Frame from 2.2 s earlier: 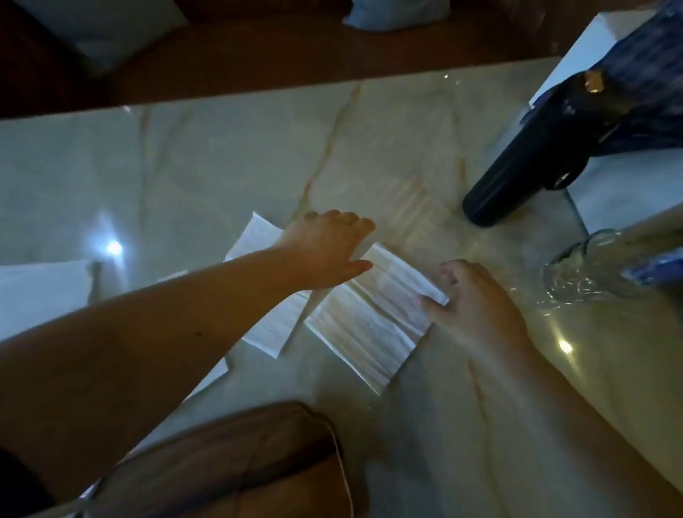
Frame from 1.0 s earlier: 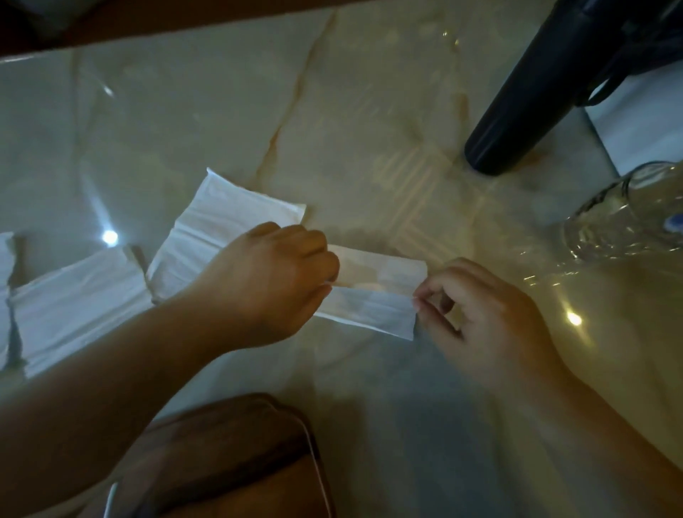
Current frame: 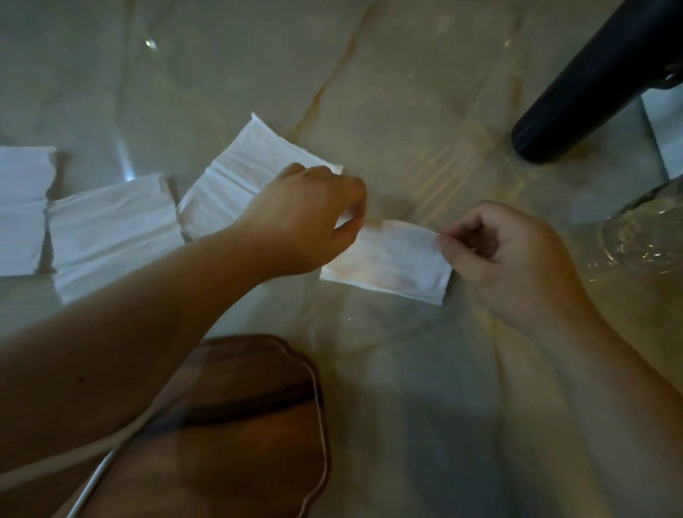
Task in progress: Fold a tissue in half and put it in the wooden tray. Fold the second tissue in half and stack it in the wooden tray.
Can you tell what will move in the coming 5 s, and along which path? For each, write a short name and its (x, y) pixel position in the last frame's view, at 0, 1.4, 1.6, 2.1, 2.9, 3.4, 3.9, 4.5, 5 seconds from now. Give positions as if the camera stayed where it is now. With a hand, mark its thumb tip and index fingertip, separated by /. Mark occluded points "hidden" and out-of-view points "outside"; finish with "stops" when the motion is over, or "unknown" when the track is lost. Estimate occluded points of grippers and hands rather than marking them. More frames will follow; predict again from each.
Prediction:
white tissue: (386, 260) (200, 428) (200, 428) (200, 428) (200, 428) (200, 428) (200, 428) (200, 428) hidden
white tissue: (248, 184) (248, 184) (248, 184) (268, 202) (285, 214) (286, 234) (293, 242) (249, 244) (203, 419)
left hand: (362, 212)/(359, 210) (147, 331)/(148, 318) (173, 230)/(176, 217) (227, 198)/(221, 170) (246, 166)/(246, 118) (246, 258)/(240, 249) (239, 208)/(237, 183) (159, 213)/(146, 209) (105, 397)/(88, 398)
right hand: (436, 241)/(446, 241) (243, 322)/(258, 312) (292, 223)/(301, 212) (319, 164)/(330, 158) (305, 145)/(313, 143) (316, 251)/(327, 250) (309, 199)/(317, 184) (252, 199)/(265, 193) (199, 382)/(212, 373)

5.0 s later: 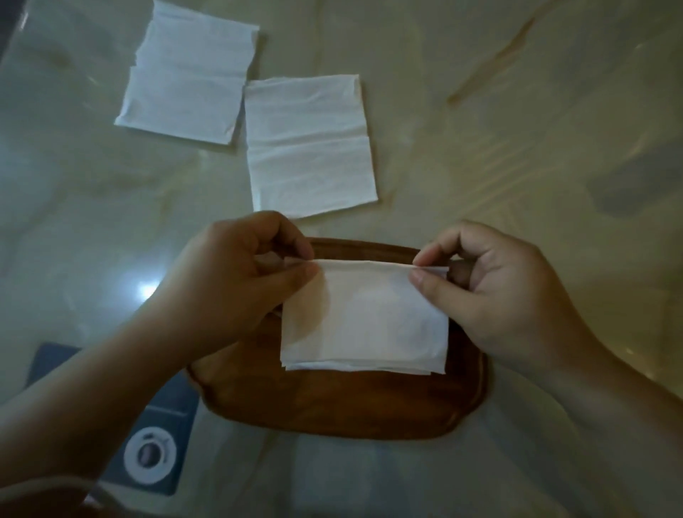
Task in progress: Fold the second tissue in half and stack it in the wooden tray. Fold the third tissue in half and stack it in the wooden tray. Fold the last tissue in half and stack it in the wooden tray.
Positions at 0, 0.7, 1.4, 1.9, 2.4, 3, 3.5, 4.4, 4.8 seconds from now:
white tissue: (365, 316) (360, 331) (360, 331) (360, 331) (360, 331) (360, 331) (360, 331) hidden hidden
white tissue: (309, 144) (309, 144) (304, 142) (301, 135) (311, 166) (316, 168) (344, 272) (365, 316) (365, 316)
left hand: (317, 264)/(311, 259) (296, 215)/(292, 203) (272, 88)/(271, 53) (268, 92)/(272, 78) (285, 159)/(282, 153) (274, 125)/(274, 123) (295, 216)/(293, 209) (283, 216)/(278, 211) (200, 121)/(195, 114)
right hand: (411, 273)/(420, 269) (380, 213)/(388, 198) (339, 86)/(345, 68) (358, 95)/(354, 87) (356, 145)/(363, 139) (346, 130)/(355, 130) (385, 226)/(392, 222) (358, 220)/(371, 205) (314, 103)/(326, 96)

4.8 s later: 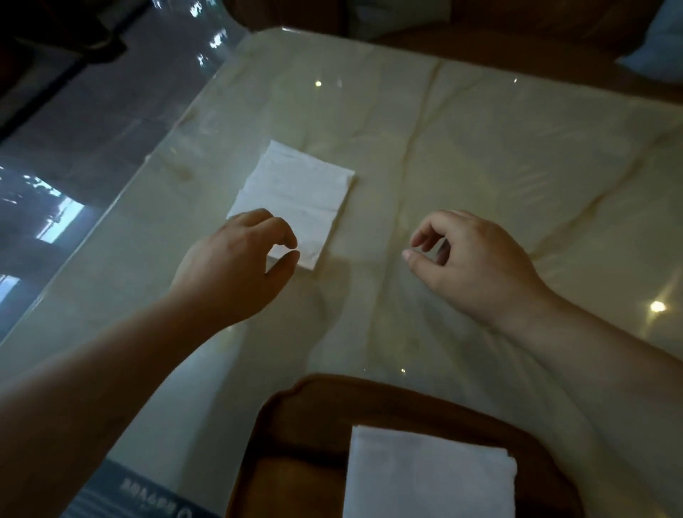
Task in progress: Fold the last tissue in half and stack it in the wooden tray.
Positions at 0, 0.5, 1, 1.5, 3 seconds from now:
white tissue: (293, 201) (291, 208) (290, 218) (284, 217) (320, 267)
left hand: (296, 253)/(292, 245) (267, 246)/(263, 241) (279, 262)/(267, 256) (276, 254)/(265, 240) (283, 251)/(279, 241)
right hand: (403, 253)/(414, 247) (352, 168)/(359, 163) (328, 167)/(328, 168) (304, 169)/(306, 167) (363, 224)/(368, 215)

